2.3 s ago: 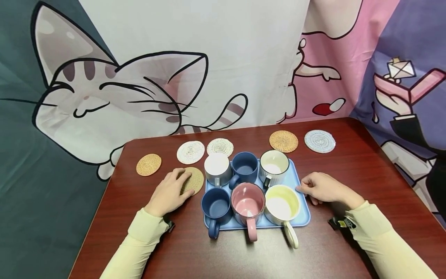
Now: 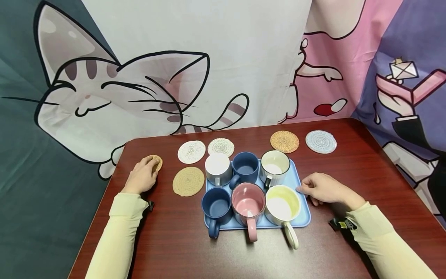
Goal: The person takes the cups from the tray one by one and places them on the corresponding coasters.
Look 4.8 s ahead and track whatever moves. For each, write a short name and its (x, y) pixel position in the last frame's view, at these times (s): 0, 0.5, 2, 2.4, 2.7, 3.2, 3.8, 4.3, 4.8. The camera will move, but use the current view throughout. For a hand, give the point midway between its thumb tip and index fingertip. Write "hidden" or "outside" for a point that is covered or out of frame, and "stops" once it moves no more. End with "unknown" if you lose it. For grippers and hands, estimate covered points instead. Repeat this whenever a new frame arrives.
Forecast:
orange woven coaster: (151, 165) (153, 173) (156, 185) stops
left hand: (155, 167) (158, 175) (161, 188) (161, 187) (161, 187) (160, 187) (177, 187) (193, 206) (205, 229)

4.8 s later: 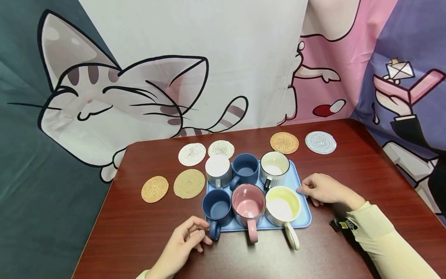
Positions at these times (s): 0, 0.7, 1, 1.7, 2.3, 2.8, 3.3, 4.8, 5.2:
dark blue mug: (217, 208) (217, 210) (216, 209) (216, 210) (212, 210) (188, 198) (158, 180) (148, 181) (148, 181)
left hand: (205, 231) (213, 236) (205, 232) (199, 226) (191, 224) (166, 213) (140, 198) (135, 197) (131, 194)

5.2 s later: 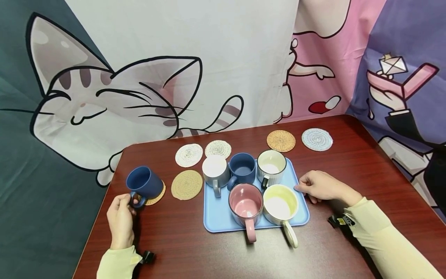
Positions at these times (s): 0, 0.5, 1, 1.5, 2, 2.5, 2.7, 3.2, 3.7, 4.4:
gray mug with white interior: (216, 171) (216, 171) (216, 171) (216, 171) (216, 171) (216, 171) (216, 171) (214, 172) (216, 173) (203, 158)
left hand: (128, 198) (121, 196) (133, 191) (187, 187) (213, 190) (221, 190) (219, 189) (208, 188) (211, 190) (197, 176)

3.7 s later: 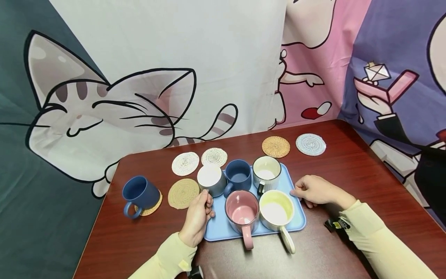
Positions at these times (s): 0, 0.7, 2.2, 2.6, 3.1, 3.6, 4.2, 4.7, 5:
gray mug with white interior: (212, 179) (199, 164) (181, 154) stops
left hand: (207, 196) (193, 183) (176, 166) (177, 165) (177, 166) (173, 164) (199, 174) (224, 187) (229, 190)

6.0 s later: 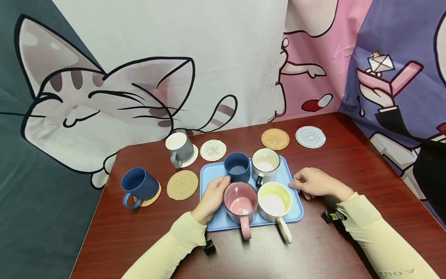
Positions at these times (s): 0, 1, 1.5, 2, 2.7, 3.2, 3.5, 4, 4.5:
dark blue mug: (237, 167) (229, 165) (219, 153) (212, 145) (210, 140) stops
left hand: (228, 184) (217, 178) (208, 165) (203, 157) (202, 151) (204, 152) (204, 152) (203, 152) (197, 152)

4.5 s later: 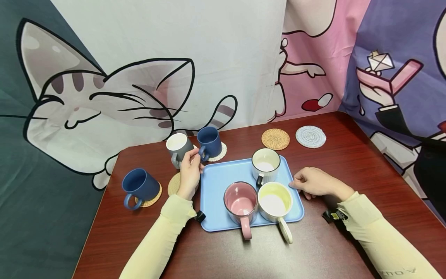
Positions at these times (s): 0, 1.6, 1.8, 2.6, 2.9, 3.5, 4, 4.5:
left hand: (197, 152) (222, 214) (228, 222) (240, 233) (244, 236) (244, 239) (228, 231) (216, 220)

